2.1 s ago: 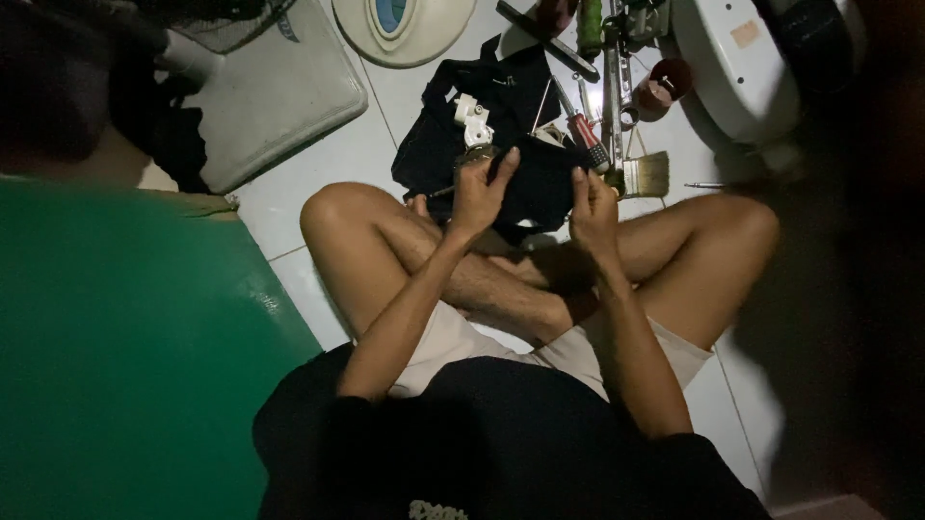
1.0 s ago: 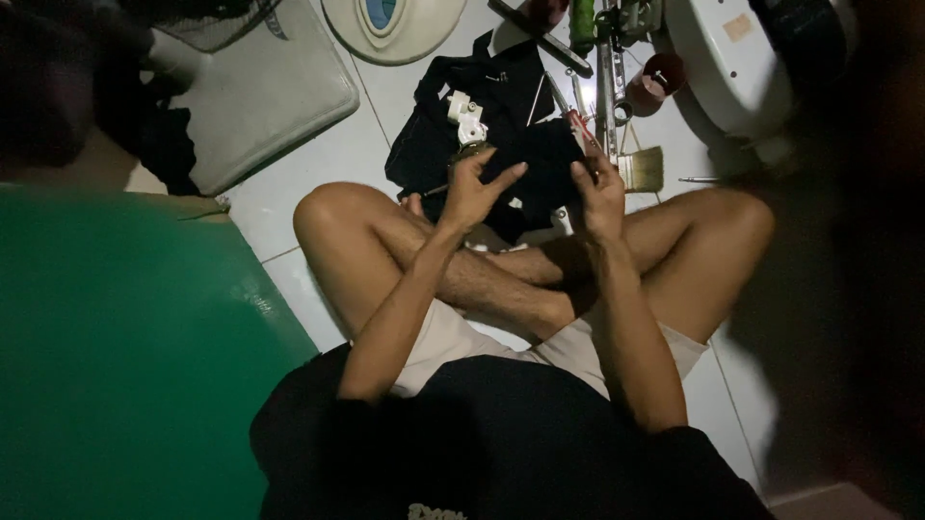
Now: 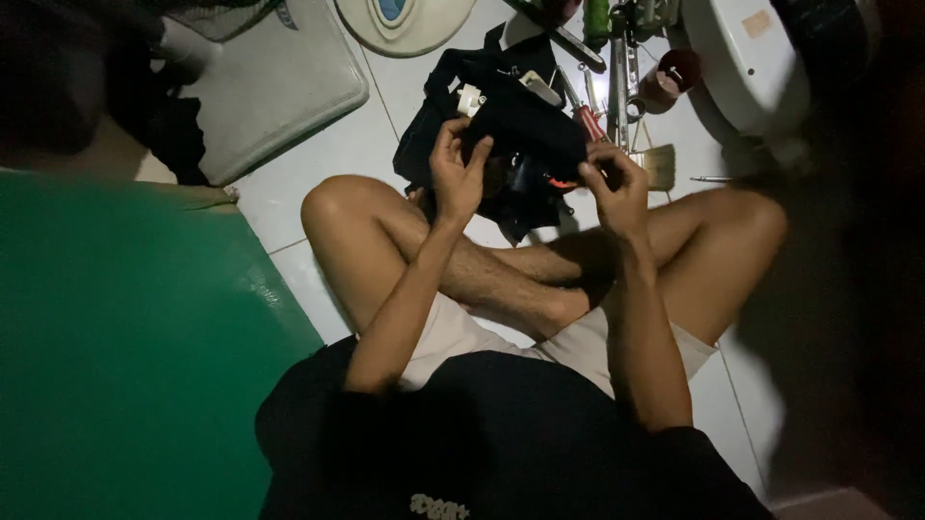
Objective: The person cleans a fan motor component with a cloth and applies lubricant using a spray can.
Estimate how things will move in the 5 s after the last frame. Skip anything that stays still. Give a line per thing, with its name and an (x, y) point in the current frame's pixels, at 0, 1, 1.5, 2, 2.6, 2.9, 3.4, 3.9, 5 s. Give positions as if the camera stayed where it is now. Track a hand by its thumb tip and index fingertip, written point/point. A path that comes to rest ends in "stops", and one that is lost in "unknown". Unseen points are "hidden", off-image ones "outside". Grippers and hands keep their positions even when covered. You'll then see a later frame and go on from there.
black cleaning cloth: (526, 127) (524, 159) (527, 147) (541, 187) (543, 189) (542, 187) (536, 197) (544, 202) (550, 190)
round white plastic motor cover: (535, 116) (551, 119) (547, 115) (551, 148) (550, 147) (546, 147) hidden hidden hidden
left hand: (494, 137)/(479, 124) (489, 138)/(478, 101) (489, 136)/(474, 106) (518, 162)/(511, 179) (527, 155)/(517, 185) (516, 152)/(520, 143) (535, 155)/(538, 140) (538, 172)/(555, 151) (541, 165)/(554, 146)
right hand: (581, 163)/(587, 162) (567, 205)/(579, 189) (581, 165)/(585, 158) (561, 182)/(571, 163) (568, 167)/(573, 157) (567, 163)/(572, 170) (549, 173)/(557, 176) (575, 152)/(570, 193) (589, 144)/(562, 149)

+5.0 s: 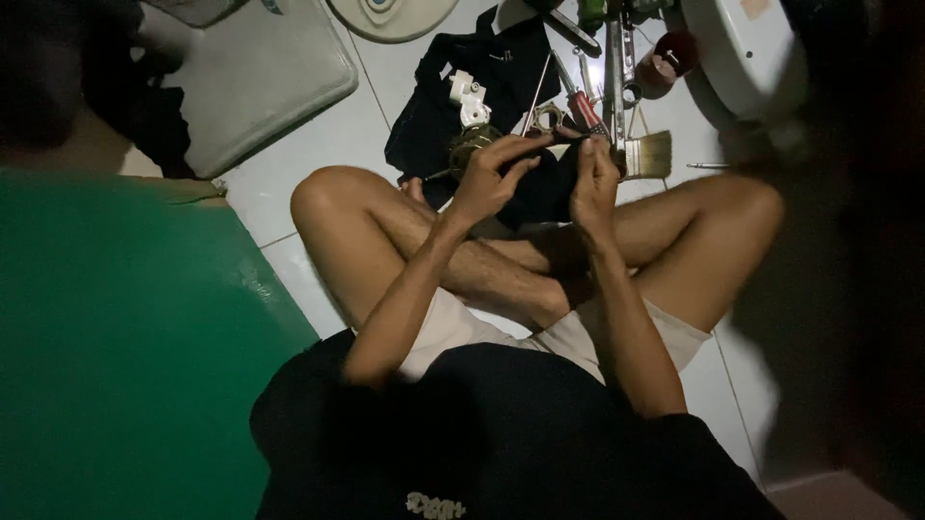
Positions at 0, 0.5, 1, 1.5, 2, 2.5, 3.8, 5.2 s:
black cleaning cloth: (546, 185) (545, 192) (528, 191) (536, 190) (530, 182) (546, 193) (565, 161) (548, 137)
left hand: (537, 160)/(551, 140) (536, 161)/(545, 148) (526, 153)/(526, 141) (535, 154)/(547, 146) (521, 138)/(505, 113) (547, 179)/(545, 157) (557, 198)/(550, 190) (543, 178)/(511, 120)
right hand: (586, 138)/(559, 142) (566, 148)/(580, 142) (537, 164)/(532, 143) (566, 148)/(576, 157) (547, 162)/(558, 148) (568, 148)/(570, 167) (621, 135)/(599, 157) (544, 184)/(564, 153)

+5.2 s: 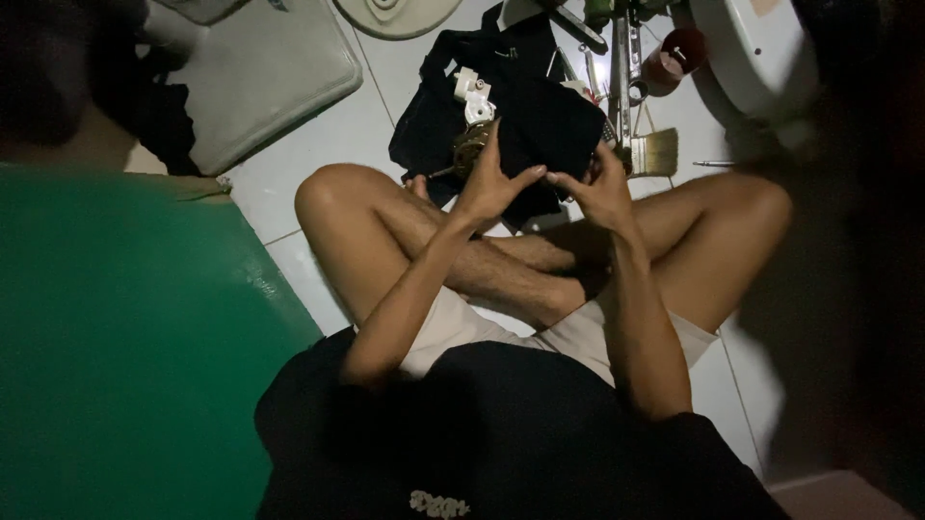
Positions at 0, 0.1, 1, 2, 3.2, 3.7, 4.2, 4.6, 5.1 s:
black cleaning cloth: (551, 133) (553, 135) (554, 132) (560, 131) (551, 142) (543, 151) (545, 161) (544, 161) (556, 149)
left hand: (545, 175)/(514, 116) (544, 174)/(519, 107) (546, 178)/(517, 99) (509, 133)/(509, 109) (518, 136)/(515, 111) (535, 151)/(523, 117) (525, 145)/(528, 127) (523, 134)/(524, 120) (525, 143)/(522, 126)
right hand: (547, 181)/(567, 150) (553, 188)/(572, 155) (566, 170)/(576, 131) (578, 164)/(589, 121) (579, 145)/(573, 157) (573, 143)/(580, 103) (566, 141)/(571, 178) (583, 146)/(571, 183) (606, 127)/(597, 137)

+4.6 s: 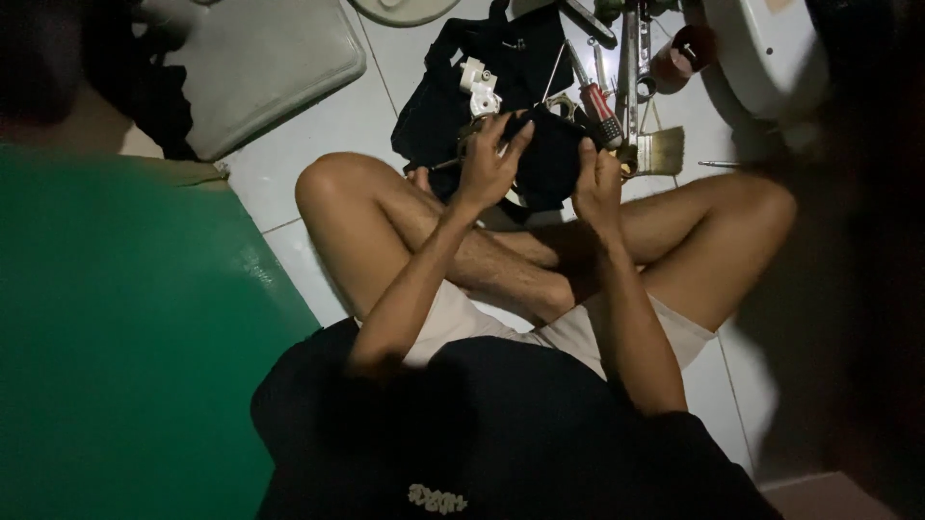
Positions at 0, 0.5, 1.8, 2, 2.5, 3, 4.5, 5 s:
black cleaning cloth: (549, 156) (562, 144) (532, 140) (548, 125) (529, 125) (521, 165) (529, 170) (531, 176)
round white plastic motor cover: (554, 148) (552, 155) (570, 124) (582, 114) (572, 120) (576, 115) (585, 111) (557, 128)
left hand: (529, 128)/(530, 114) (531, 137)/(528, 120) (524, 136)/(537, 114) (511, 136)/(514, 92) (523, 119)/(526, 114) (505, 118)/(505, 115) (508, 136)/(511, 118) (516, 142)/(507, 128)
right hand: (589, 141)/(577, 179) (613, 122)/(604, 133) (615, 140)/(618, 116) (622, 140)/(632, 112) (610, 151)/(626, 128) (616, 148)/(627, 126) (619, 144)/(631, 123) (580, 170)/(594, 143)

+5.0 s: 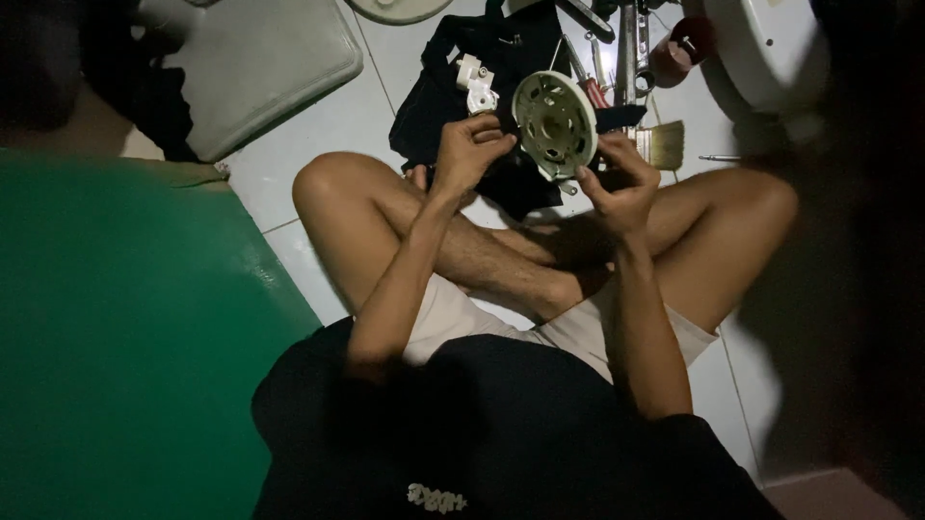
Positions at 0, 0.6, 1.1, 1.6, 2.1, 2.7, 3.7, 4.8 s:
black cleaning cloth: (529, 173) (574, 134) (536, 172) (533, 168) (591, 132) (598, 126) (598, 138) (613, 132)
round white plastic motor cover: (554, 124) (533, 123) (570, 106) (565, 112) (520, 82) (550, 106) (567, 117) (562, 116)
left hand: (513, 139)/(504, 126) (505, 134)/(499, 114) (507, 129)/(503, 113) (511, 122)/(500, 112) (495, 114)/(492, 92) (515, 129)/(517, 118) (533, 151)/(538, 145) (527, 138)/(523, 149)
right hand: (578, 166)/(591, 139) (552, 169)/(569, 144) (600, 147)/(616, 130) (589, 154)/(604, 135) (629, 146)/(625, 121) (562, 138)/(559, 134) (591, 124)/(604, 122) (579, 139)/(598, 134)

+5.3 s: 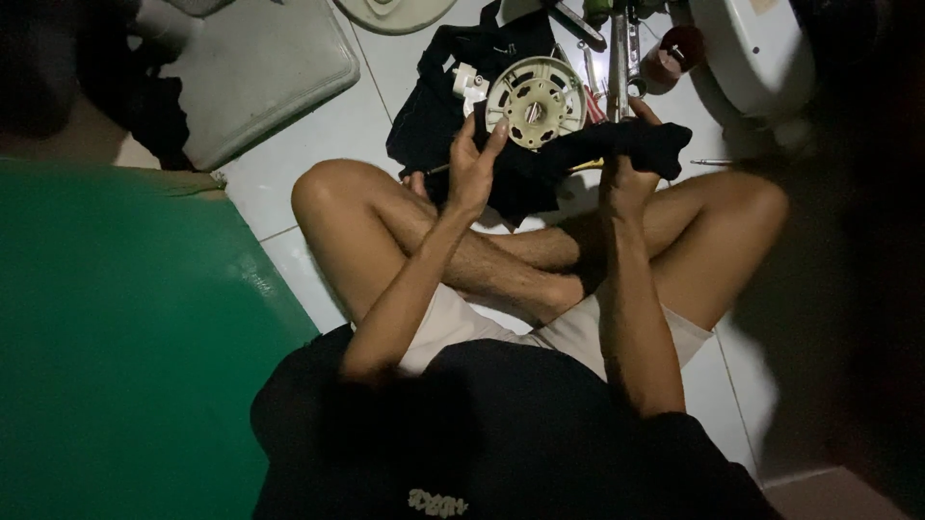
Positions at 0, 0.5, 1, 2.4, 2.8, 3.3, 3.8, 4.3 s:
black cleaning cloth: (619, 146) (613, 142) (609, 138) (590, 139) (600, 136) (601, 141) (594, 144) (585, 135)
round white plastic motor cover: (535, 107) (554, 141) (547, 141) (541, 150) (541, 147) (520, 123) (525, 123) (535, 134)
left hand: (508, 124)/(508, 108) (523, 147)/(529, 132) (520, 145)/(529, 132) (516, 147)/(526, 136) (515, 138)/(522, 149) (488, 119)/(504, 132) (495, 127)/(500, 134) (510, 142)/(505, 134)
right hand: (617, 131)/(644, 104) (586, 132)/(613, 124) (572, 129)/(594, 127) (564, 145)/(583, 124) (593, 145)/(604, 130) (623, 117)/(633, 127) (573, 139)/(589, 130) (563, 127)/(576, 132)

